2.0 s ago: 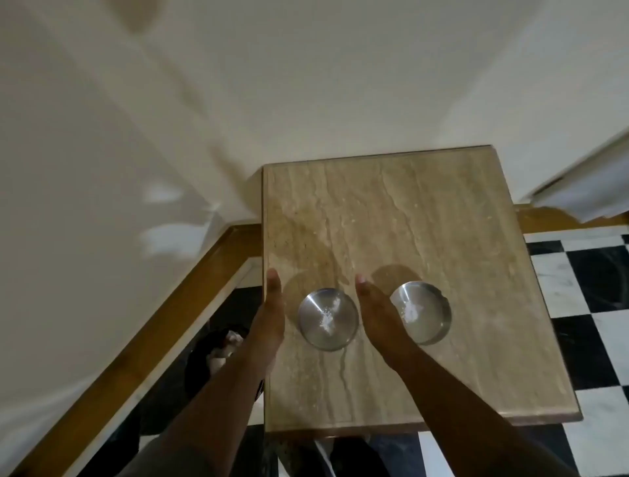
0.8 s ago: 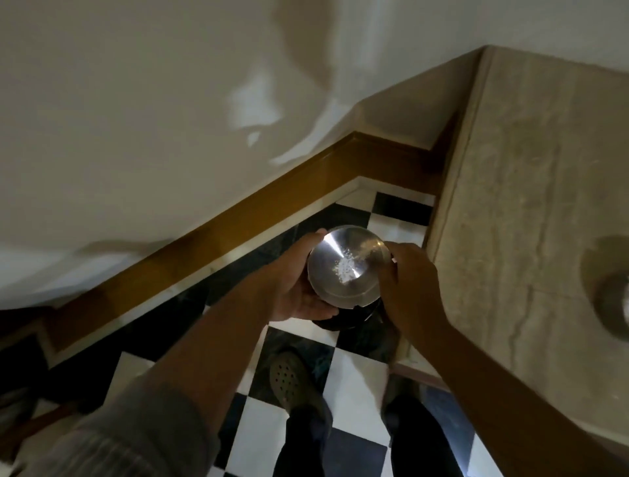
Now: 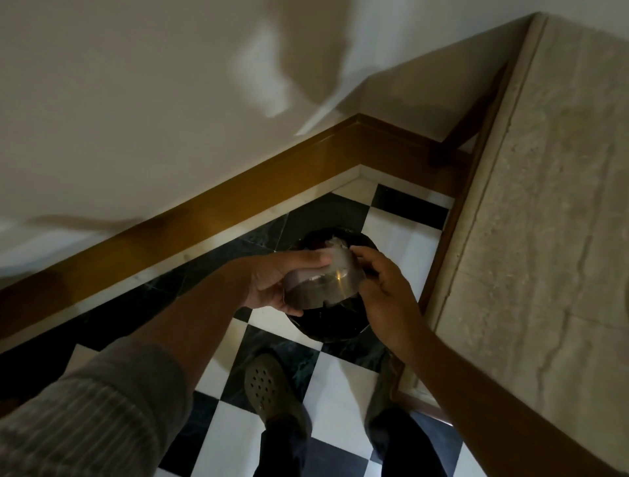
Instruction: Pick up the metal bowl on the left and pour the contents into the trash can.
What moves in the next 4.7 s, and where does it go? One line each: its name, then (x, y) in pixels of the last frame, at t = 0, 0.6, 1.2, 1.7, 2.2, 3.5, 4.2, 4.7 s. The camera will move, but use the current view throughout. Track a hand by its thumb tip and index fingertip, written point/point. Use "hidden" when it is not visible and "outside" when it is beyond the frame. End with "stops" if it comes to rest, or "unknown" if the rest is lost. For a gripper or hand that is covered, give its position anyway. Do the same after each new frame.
round metal bowl: (322, 278) (340, 277) (330, 266) (326, 279) (331, 277) (336, 277) (332, 277) (337, 269)
left hand: (333, 272)/(328, 270) (345, 322)/(327, 237) (326, 309)/(332, 227) (320, 321)/(331, 237) (326, 319)/(332, 236) (339, 321)/(339, 239) (333, 320)/(331, 242) (337, 314)/(332, 233)
right hand: (354, 270)/(347, 245) (364, 292)/(364, 255) (343, 359)/(338, 271) (352, 372)/(336, 282) (353, 369)/(337, 275) (336, 362)/(341, 268) (341, 376)/(333, 280) (337, 366)/(339, 272)

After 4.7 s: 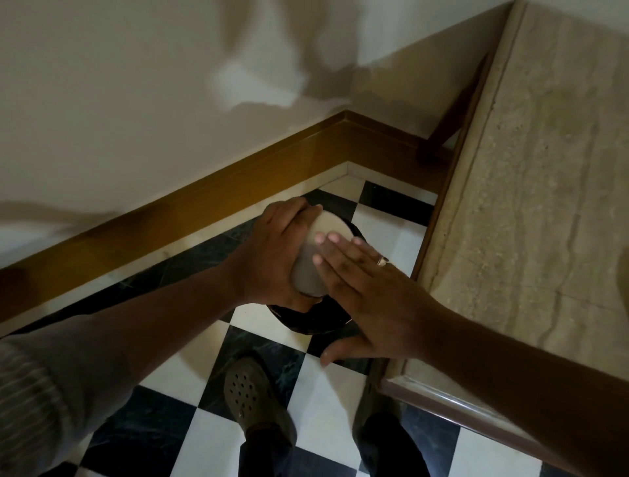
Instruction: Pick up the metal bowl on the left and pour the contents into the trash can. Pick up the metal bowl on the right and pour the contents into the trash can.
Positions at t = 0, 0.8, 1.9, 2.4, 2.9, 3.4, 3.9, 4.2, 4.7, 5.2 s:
round metal bowl: (319, 253) (319, 270) (331, 244) (537, 228) (562, 240) (562, 234) stops
round metal bowl: hidden hidden outside outside outside outside outside outside (580, 268) (327, 238)
left hand: (319, 299)/(314, 214) (319, 316)/(316, 223) (288, 227)/(300, 217) (491, 191)/(504, 185) (529, 200)/(541, 196) outside outside outside outside (295, 194)/(309, 213)
right hand: (316, 350)/(320, 251) (315, 373)/(319, 270) (381, 225)/(369, 239) (604, 242)/(585, 266) (614, 249)/(590, 265) outside outside outside outside (405, 208)/(382, 190)

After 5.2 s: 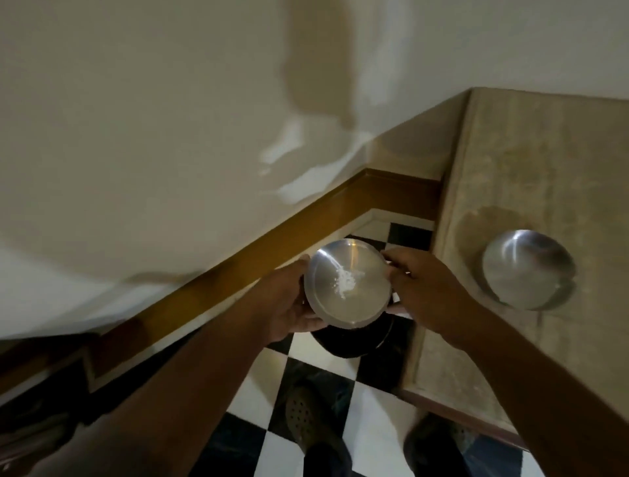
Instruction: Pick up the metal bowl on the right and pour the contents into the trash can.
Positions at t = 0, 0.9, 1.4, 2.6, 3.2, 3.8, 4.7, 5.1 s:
round metal bowl: (347, 283) (343, 292) (355, 306) (350, 295) (349, 297) (349, 296) (352, 300) (347, 296)
left hand: (317, 262)/(328, 271) (347, 294)/(345, 275) (359, 336)/(344, 273) (348, 327)/(341, 263) (346, 329)/(341, 267) (348, 328)/(340, 267) (349, 333)/(342, 272) (344, 328)/(339, 267)
right hand: (385, 264)/(372, 252) (365, 285)/(351, 261) (377, 347)/(364, 295) (346, 365)/(340, 295) (347, 365)/(338, 292) (344, 363)/(339, 288) (349, 371)/(339, 295) (346, 373)/(343, 298)

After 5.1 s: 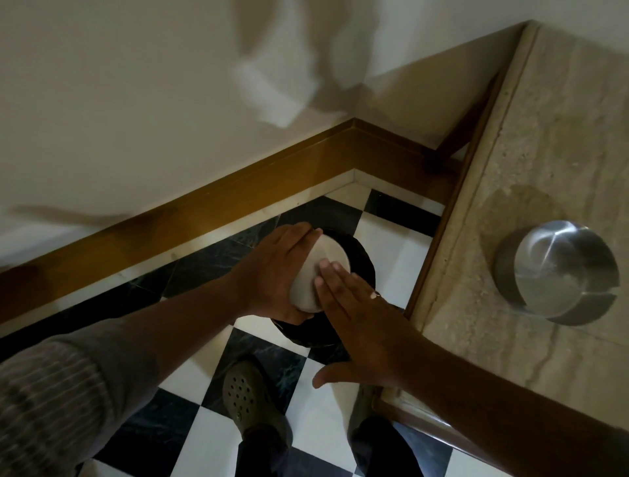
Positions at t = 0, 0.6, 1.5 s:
round metal bowl: (317, 272) (326, 283) (429, 297)
left hand: (313, 317)/(316, 236) (332, 328)/(323, 242) (380, 265)/(393, 267)
right hand: (313, 379)/(319, 279) (334, 323)/(330, 276) (493, 303)/(460, 313)

